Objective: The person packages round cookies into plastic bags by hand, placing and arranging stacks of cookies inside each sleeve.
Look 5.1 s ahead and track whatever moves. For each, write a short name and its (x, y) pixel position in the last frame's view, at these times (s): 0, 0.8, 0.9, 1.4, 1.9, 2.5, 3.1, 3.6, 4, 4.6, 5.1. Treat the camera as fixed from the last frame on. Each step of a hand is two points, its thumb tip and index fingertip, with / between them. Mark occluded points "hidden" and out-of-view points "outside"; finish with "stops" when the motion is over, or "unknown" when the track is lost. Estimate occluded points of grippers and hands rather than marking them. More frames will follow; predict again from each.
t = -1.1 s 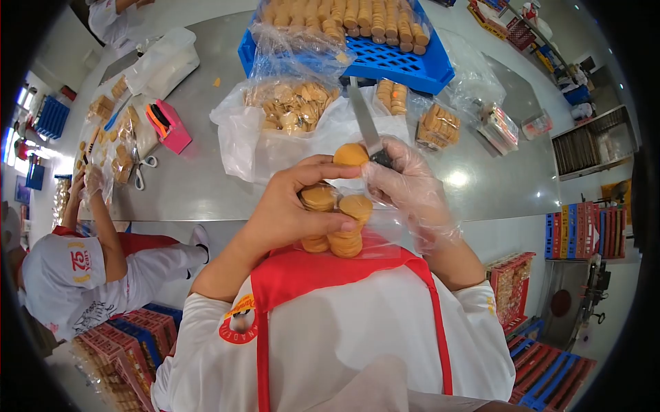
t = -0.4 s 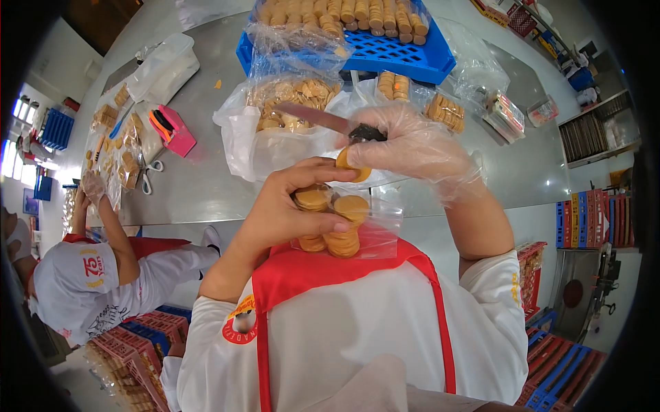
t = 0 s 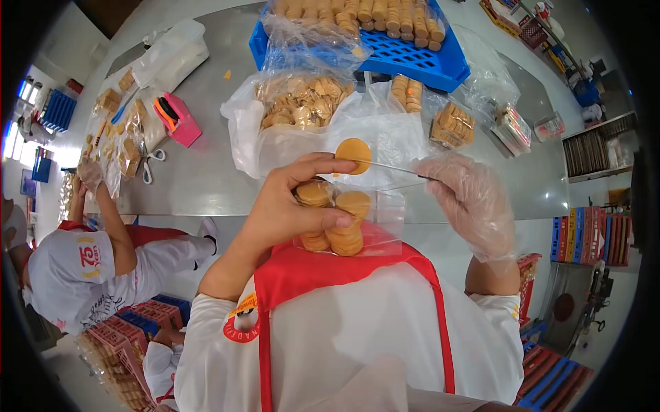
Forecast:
black-handled knife: (404, 171) (401, 149) (397, 150) (408, 153) stops
clear plastic bag of stacked cookies: (338, 218) (336, 213) (329, 212) (357, 224) (328, 188) (328, 169) (339, 202) (339, 221) (331, 224) (339, 200) (354, 192)
small stack of round cookies: (353, 156) (346, 140) (339, 136) (381, 159) (444, 149) (399, 180) (373, 201) hidden hidden hidden hidden
left hand: (345, 228)/(353, 171) (337, 214)/(340, 156) (326, 211)/(328, 146) (353, 220)/(364, 161) (318, 184)/(319, 115) (335, 186)/(316, 112) (348, 226)/(344, 165) (328, 222)/(335, 184) (322, 230)/(327, 191) (299, 153)/(334, 149) (344, 225)/(325, 149)
right hand: (435, 182)/(424, 170) (419, 165)/(415, 152) (412, 171)/(410, 157) (393, 156)/(373, 139) (445, 163)/(445, 129) (413, 189)/(403, 158) (395, 198)/(378, 191) (390, 188)/(372, 192) (375, 194)/(351, 198) (414, 207)/(397, 197) (437, 147)/(405, 155)

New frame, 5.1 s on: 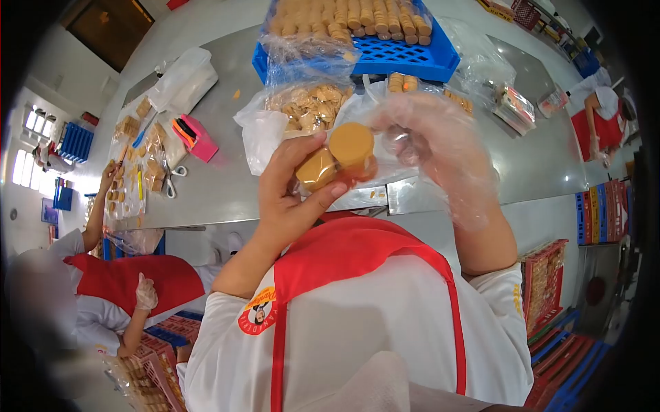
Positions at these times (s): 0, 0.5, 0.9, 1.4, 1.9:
clear plastic bag of stacked cookies: (340, 162) (343, 200) (349, 211) (345, 224) (354, 189)
left hand: (342, 199)/(315, 132) (335, 220)/(327, 166) (342, 226)/(342, 183) (352, 143)/(357, 153) (320, 174)/(329, 154)
right hand: (397, 105)/(378, 122) (391, 170)/(370, 157) (398, 180)/(374, 176) (372, 159)/(352, 178) (399, 134)/(373, 149)

